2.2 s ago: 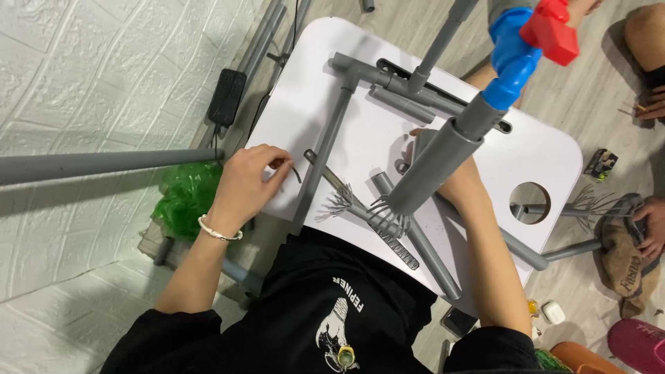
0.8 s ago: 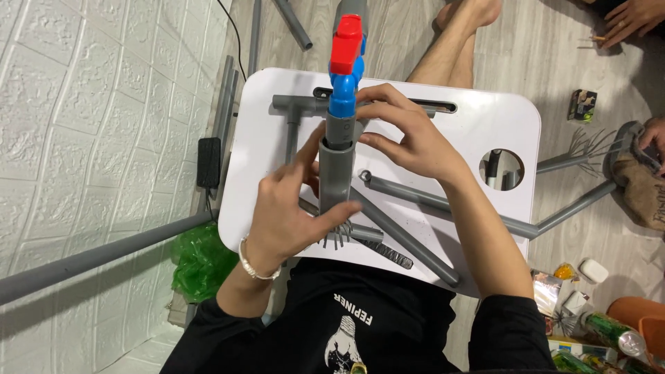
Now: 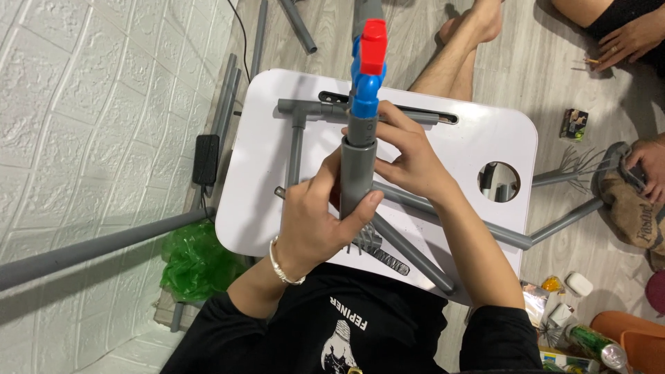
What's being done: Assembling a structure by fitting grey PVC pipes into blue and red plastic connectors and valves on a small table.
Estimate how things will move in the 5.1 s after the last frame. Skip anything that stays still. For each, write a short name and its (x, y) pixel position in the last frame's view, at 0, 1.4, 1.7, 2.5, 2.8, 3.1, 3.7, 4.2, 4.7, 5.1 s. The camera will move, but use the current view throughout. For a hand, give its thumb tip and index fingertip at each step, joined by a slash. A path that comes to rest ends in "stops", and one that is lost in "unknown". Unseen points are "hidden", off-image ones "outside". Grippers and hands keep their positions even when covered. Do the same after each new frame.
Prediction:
grey pipe with frayed end and coupling: (357, 226) (353, 229) (353, 230) (344, 229) stops
short grey PVC pipe: hidden hidden hidden hidden (373, 158) (367, 161) (353, 176) (342, 187) (362, 172) (364, 174)
left hand: (379, 195)/(349, 142) (350, 212)/(356, 130) (342, 207)/(351, 128) (327, 166)/(328, 136) (328, 173)/(329, 148) (316, 177)/(312, 153) (305, 185)/(295, 164) (307, 183)/(300, 154) (369, 171)/(369, 171) (372, 165)/(359, 172)
right hand: (359, 161)/(345, 135) (358, 168)/(351, 139) (360, 166)/(349, 133) (371, 168)/(361, 143) (374, 172)/(366, 146) (366, 175)/(359, 150) (354, 157)/(349, 154) (352, 155)/(350, 152) (387, 168)/(386, 165) (386, 167)/(384, 167)

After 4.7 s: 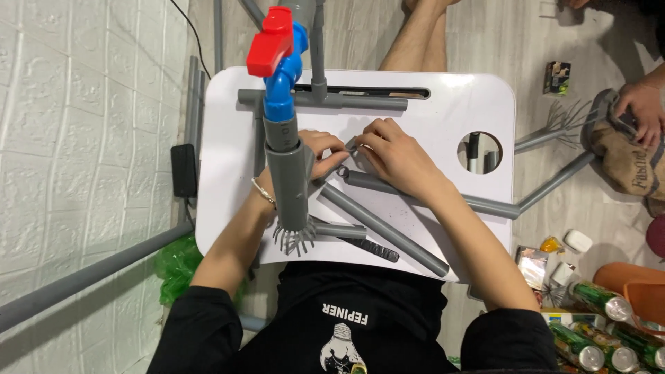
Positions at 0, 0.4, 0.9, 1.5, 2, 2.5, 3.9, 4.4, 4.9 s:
short grey PVC pipe: (339, 156) (342, 156) (351, 151) hidden hidden hidden hidden (352, 156) (360, 134)
left hand: (344, 154)/(345, 153) (347, 147)/(335, 156) (340, 142)/(326, 154) (341, 136)/(333, 146) (343, 140)/(334, 152) (350, 150)/(336, 165) (347, 141)/(343, 145) (342, 139)/(333, 152) (335, 132)/(337, 119)
right hand: (362, 147)/(362, 144) (363, 146)/(362, 146) (368, 144)/(367, 139) (371, 145)/(367, 143) (362, 149)/(357, 151) (364, 142)/(354, 145) (363, 153)/(361, 149) (366, 155)/(363, 142) (388, 139)/(391, 124)

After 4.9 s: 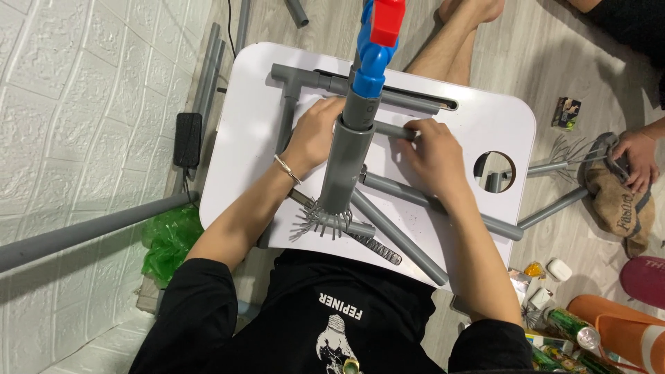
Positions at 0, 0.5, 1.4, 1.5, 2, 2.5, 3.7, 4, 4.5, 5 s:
blue tap with red handle on grey pipe stand: (376, 47) (376, 47) (376, 47) (376, 47) (376, 47) (376, 47) (376, 47) (376, 47) (376, 47) (366, 13)
grey PVC tee fitting: (345, 166) (345, 166) (345, 166) (345, 166) (345, 166) (345, 166) (346, 152) (340, 148) (331, 146) (346, 142)
grey pipe with frayed end and coupling: (331, 214) (331, 214) (331, 214) (331, 214) (331, 214) (331, 214) (335, 204) (328, 202) (320, 199) (331, 191)
long grey PVC pipe: (441, 205) (441, 205) (449, 207) (447, 204) (443, 119) (434, 95) (473, 144) (458, 141) (457, 139) (428, 135)
short grey PVC pipe: (391, 130) (417, 145) (387, 158) stops
left hand: (353, 127)/(357, 115) (349, 134)/(349, 129) (354, 129)/(353, 129) (354, 128)/(354, 127) (354, 121)/(355, 120) (353, 110)/(357, 114) (361, 166)/(372, 140) (355, 167)/(372, 137) (362, 163)/(388, 131) (337, 136)/(365, 137)
right hand: (403, 143)/(407, 129) (415, 126)/(417, 120) (384, 195)/(386, 182) (384, 194)/(388, 178) (372, 128)/(361, 106) (384, 132)/(370, 115) (402, 151)/(415, 103) (404, 136)/(412, 108) (415, 117)/(423, 132) (396, 117)/(402, 125)

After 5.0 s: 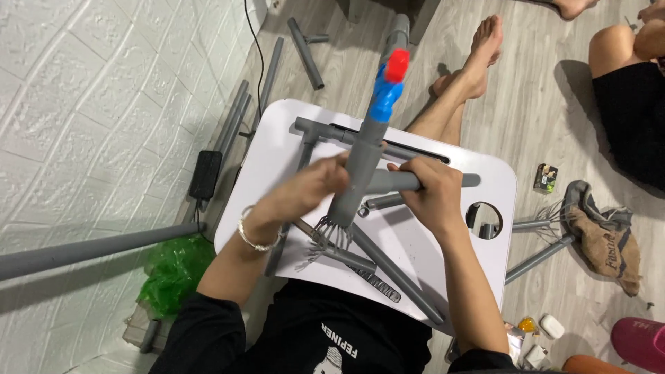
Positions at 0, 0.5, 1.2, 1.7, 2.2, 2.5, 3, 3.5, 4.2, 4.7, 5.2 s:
blue tap with red handle on grey pipe stand: (388, 88) (363, 86) (394, 66) (436, 61) (442, 72) (366, 88) stops
grey PVC tee fitting: (355, 183) (320, 178) (353, 173) (415, 175) (425, 187) (415, 204) (419, 200) (419, 200) (338, 186) (321, 196) (338, 190)
grey pipe with frayed end and coupling: (339, 224) (297, 221) (337, 225) (398, 234) (409, 245) (399, 259) (404, 257) (404, 257) (316, 221) (327, 230) (340, 222)
long grey PVC pipe: (426, 181) (380, 174) (380, 163) (387, 166) (395, 168) (389, 174) (386, 170) (386, 170) (398, 178) (396, 188) (411, 186)
left hand: (353, 175)/(373, 180) (325, 143)/(328, 117) (329, 151)/(328, 121) (323, 152)/(331, 123) (330, 153)/(327, 122) (333, 155)/(327, 121) (333, 156)/(326, 122) (333, 157)/(329, 124) (335, 153)/(325, 125) (335, 154)/(326, 123) (325, 147)/(326, 129)
right hand: (397, 167)/(402, 174) (355, 174)/(356, 174) (349, 151)/(365, 168) (367, 140)/(360, 161) (364, 162)/(368, 151) (363, 171)/(365, 150) (382, 171)/(382, 140) (383, 171)/(380, 140) (409, 192)/(414, 173) (445, 197)/(439, 179) (460, 195)/(454, 169)

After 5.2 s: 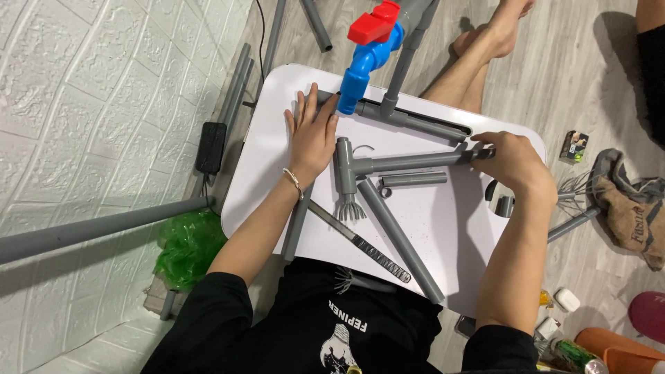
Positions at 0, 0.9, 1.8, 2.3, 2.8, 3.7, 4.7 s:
grey PVC tee fitting: (347, 166) (357, 153) (365, 146) (360, 145) (372, 130) (394, 118) (373, 137)
grey pipe with frayed end and coupling: (349, 201) (346, 188) (352, 176) (343, 177) (347, 166) (362, 157) (354, 158)
long grey PVC pipe: (428, 160) (452, 179) (458, 183) (450, 183) (455, 178) (466, 163) (461, 175)
left hand: (335, 118)/(336, 97) (356, 130)/(356, 124) (353, 129)/(359, 120) (359, 133)/(359, 119) (370, 147)/(358, 127) (372, 164)/(366, 170) (376, 161)/(373, 147)
right hand: (482, 170)/(477, 141) (383, 169)/(388, 152) (389, 163)/(395, 144) (383, 163)/(391, 147) (393, 151)/(404, 133) (410, 142)/(425, 119) (393, 160)/(398, 141)

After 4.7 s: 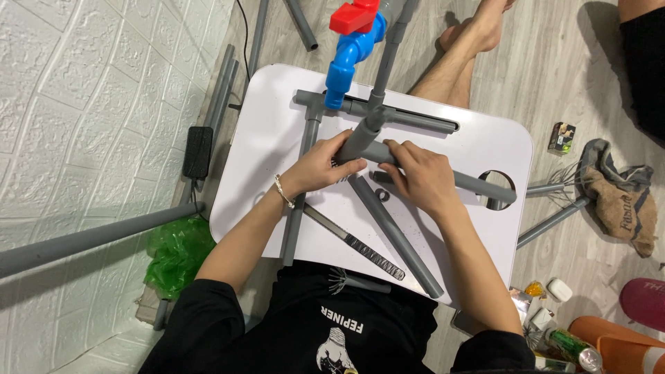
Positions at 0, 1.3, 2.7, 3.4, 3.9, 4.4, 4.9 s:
blue tap with red handle on grey pipe stand: (351, 49) (351, 49) (351, 49) (351, 49) (357, 55) (367, 73) (370, 73)
grey PVC tee fitting: (361, 139) (309, 121) (338, 145) (315, 170) (315, 170) hidden hidden
grey pipe with frayed end and coupling: (341, 163) (311, 166) (393, 161) (343, 161) (337, 163) (329, 170) (339, 171)
long grey PVC pipe: (449, 177) (434, 189) (422, 212) stops
left hand: (365, 163)/(362, 149) (300, 104)/(332, 110) (349, 146)/(333, 145) (288, 79)/(295, 67) (338, 91)/(341, 46) (357, 155)/(360, 64) (363, 157)/(365, 73)
right hand: (383, 161)/(387, 142) (400, 172)/(411, 159) (394, 182)/(389, 174) (340, 188)/(332, 166) (333, 196)/(323, 172) (321, 204)/(317, 182) (335, 205)/(330, 193)

